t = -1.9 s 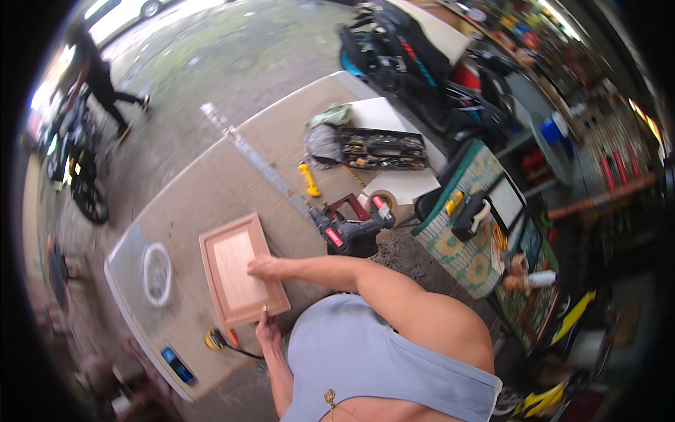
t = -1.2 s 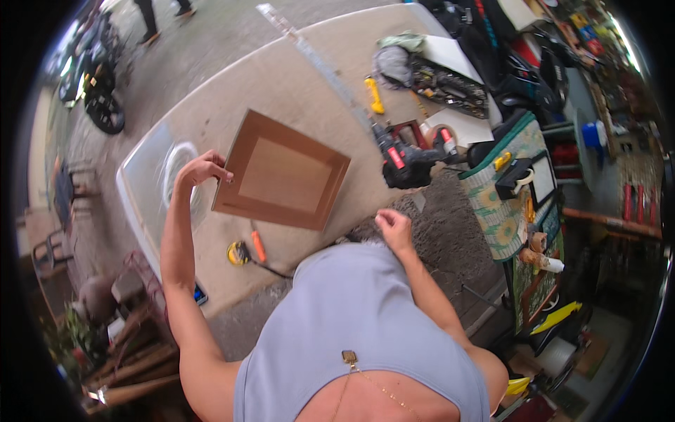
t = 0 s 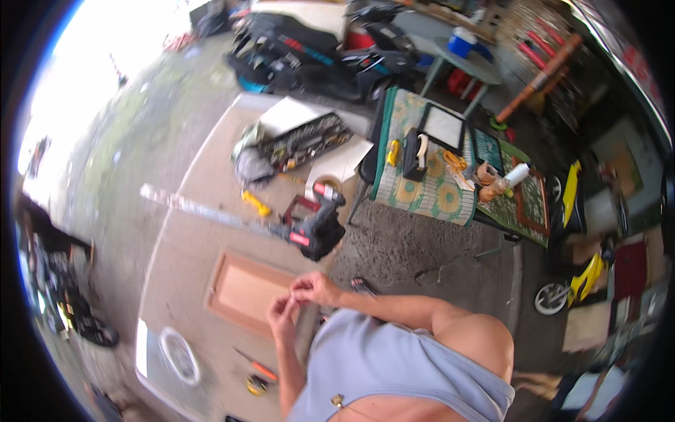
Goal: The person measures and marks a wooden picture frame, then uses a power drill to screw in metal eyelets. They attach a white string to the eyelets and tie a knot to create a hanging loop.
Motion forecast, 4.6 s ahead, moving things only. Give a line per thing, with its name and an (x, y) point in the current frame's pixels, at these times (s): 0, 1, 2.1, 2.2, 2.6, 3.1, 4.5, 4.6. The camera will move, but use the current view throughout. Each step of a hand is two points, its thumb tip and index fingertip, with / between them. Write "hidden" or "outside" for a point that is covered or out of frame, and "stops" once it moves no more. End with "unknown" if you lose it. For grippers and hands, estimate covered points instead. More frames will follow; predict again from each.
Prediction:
black and red cordless drill: (308, 228) (308, 228) (307, 229) (307, 229) (323, 272) (334, 327) (328, 316) (328, 316)
small metal eyelet hanger: (292, 296) (361, 280) hidden hidden hidden (299, 322) stops
left hand: (293, 299)/(293, 296) (363, 283)/(359, 281) (292, 325)/(290, 324) stops
right hand: (294, 294)/(292, 291) (369, 281)/(363, 275) (323, 220)/(304, 214) (323, 222)/(303, 214) (339, 290)/(321, 271) (348, 337)/(336, 322) (348, 314)/(325, 308) (348, 313)/(325, 308)

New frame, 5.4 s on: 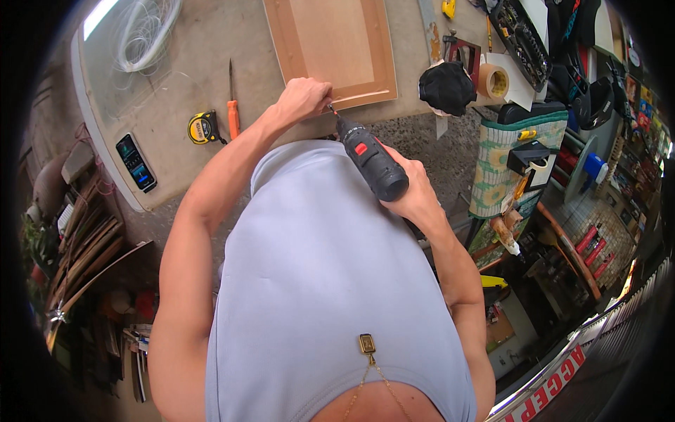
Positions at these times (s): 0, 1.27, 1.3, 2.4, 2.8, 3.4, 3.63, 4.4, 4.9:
black and red cordless drill: (370, 160) (362, 147) (362, 147) (364, 151) (467, 88) (433, 48) (428, 52) (443, 56) (443, 56)
left hand: (328, 100)/(324, 97) (328, 96)/(325, 98) (327, 96)/(324, 98) (325, 97)/(322, 94) (300, 105)/(275, 104) (293, 107)/(291, 103) (295, 109)/(302, 101) (302, 100)/(331, 105) (164, 74)/(159, 81)
right hand: (377, 180)/(376, 145) (373, 174)/(372, 142) (373, 174)/(373, 142) (378, 167)/(371, 133) (476, 104)/(473, 68) (448, 62)/(437, 34) (448, 66)/(433, 42) (390, 82)/(402, 63) (378, 97)/(371, 59)

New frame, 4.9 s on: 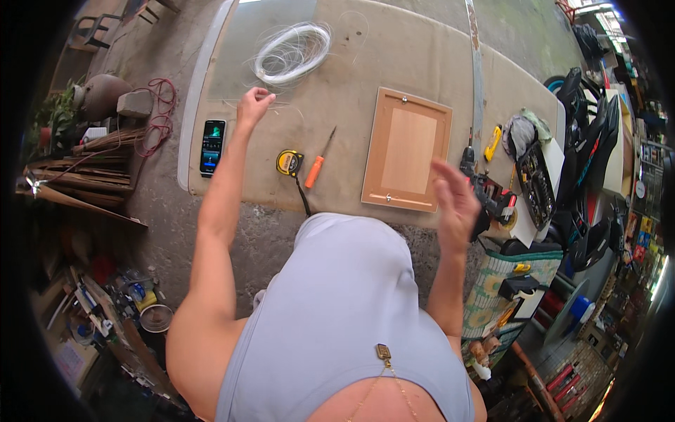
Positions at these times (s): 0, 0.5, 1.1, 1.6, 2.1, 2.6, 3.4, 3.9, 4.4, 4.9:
length of white nylon string: (276, 102) (283, 113) (265, 142) (251, 168) (208, 162) (458, 251) (413, 291) (371, 313) (316, 411) (419, 313)
yellow and black tape measure: (289, 162) (289, 162) (291, 162) (300, 182) (290, 168) stops
left hand: (282, 100)/(272, 102) (283, 117)/(286, 124) (268, 147)/(254, 137) (257, 181)/(258, 185) (200, 167)/(207, 174) (205, 204)/(188, 213) (291, 304)/(293, 309) (219, 331)/(221, 334) (239, 344)/(245, 332) (387, 252)/(393, 256)

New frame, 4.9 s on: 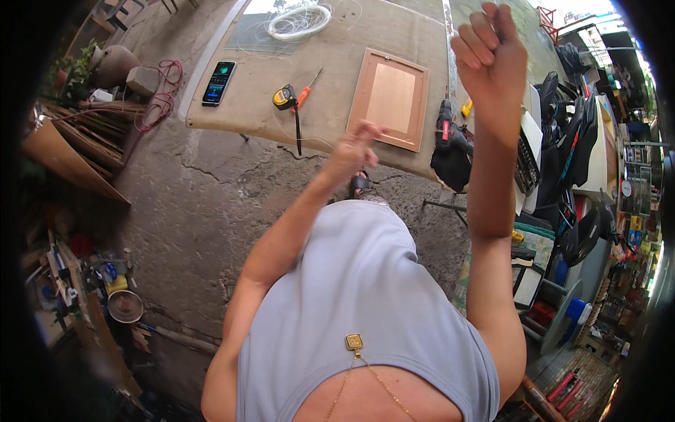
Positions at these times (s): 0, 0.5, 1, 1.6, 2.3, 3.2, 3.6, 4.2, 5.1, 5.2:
length of white nylon string: (406, 105) (393, 96) (380, 132) (380, 96) (376, 107) (356, 96) (330, 92) (369, 92) hidden hidden
yellow utility knife: (466, 108) (466, 108) (466, 108) (466, 108) (466, 108) (466, 108) (466, 108) (466, 108) (472, 77) (466, 67)
left hand: (370, 128)/(377, 137) (355, 144)/(357, 151) (350, 149)/(348, 151) (365, 140)/(367, 144) (359, 153)/(359, 157) (327, 115)/(327, 119) (324, 99)/(322, 97) (363, 95)/(364, 98) (349, 98)/(346, 102) (348, 94)/(346, 98)
right hand: (506, 11)/(490, 12) (416, 31)/(418, 38) (391, 59)/(388, 61) (391, 54)/(389, 57) (385, 63)/(384, 61) (380, 87)/(380, 94) (340, 102)/(337, 90) (384, 84)/(380, 88) (473, 83)/(478, 77) (467, 76)/(471, 68)

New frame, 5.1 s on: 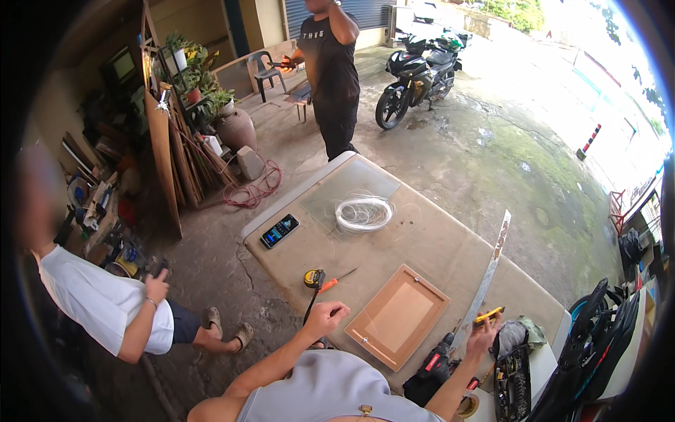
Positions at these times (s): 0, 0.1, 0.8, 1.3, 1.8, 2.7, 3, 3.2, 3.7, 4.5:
length of white nylon string: hidden hidden (339, 280) (347, 286) (360, 303) (367, 322) (346, 319) (330, 316) (336, 342) hidden
yellow utility knife: (487, 315) (474, 310) (374, 306) (364, 319) (387, 325) (484, 341) stops
left hand: (348, 310)/(346, 311) (348, 307)/(347, 308) (335, 288)/(333, 293) (341, 293)/(338, 296) (363, 317)/(356, 319) (352, 325)/(355, 329) (338, 323)/(343, 328) (288, 305)/(295, 305) (340, 349)/(353, 338) (364, 417)/(346, 397)
right hand: (488, 320)/(498, 313) (475, 318)/(488, 307) (381, 314)/(383, 305) (363, 337)/(365, 318) (395, 341)/(383, 322) (399, 319)/(396, 315) (348, 320)/(342, 322) (363, 313)/(354, 315) (368, 350)/(355, 342) (414, 404)/(403, 402)

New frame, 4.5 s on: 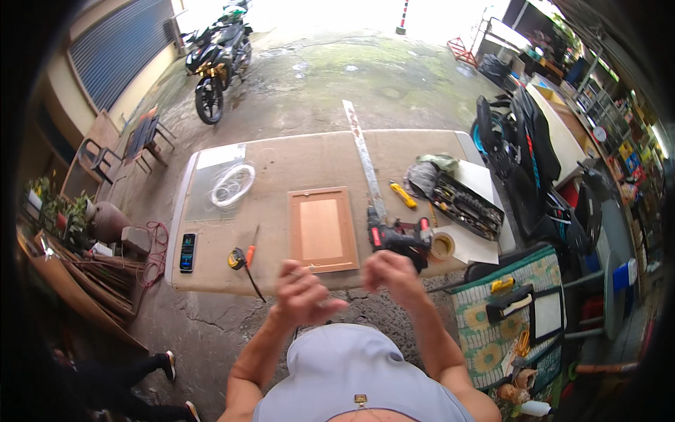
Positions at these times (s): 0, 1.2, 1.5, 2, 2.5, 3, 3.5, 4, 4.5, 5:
length of white nylon string: hidden (396, 264) (369, 249) (315, 204) (316, 211) (312, 207) (312, 205) (310, 203) (313, 216) (303, 219)
left hand: (347, 301)/(317, 300) (393, 264)/(395, 254) (366, 247)/(367, 240) (306, 201)/(305, 199) (310, 205)/(311, 206) (306, 205)/(307, 200) (306, 205)/(308, 202) (305, 202)/(307, 201) (288, 192)/(287, 192) (295, 230)/(295, 233)
right hand: (375, 259)/(367, 267) (398, 271)/(388, 270) (372, 253)/(363, 256) (322, 204)/(320, 210) (320, 210)/(319, 215) (315, 208)/(316, 213) (315, 204)/(316, 208) (311, 205)/(312, 207) (317, 224)/(315, 231) (316, 235)/(314, 241)

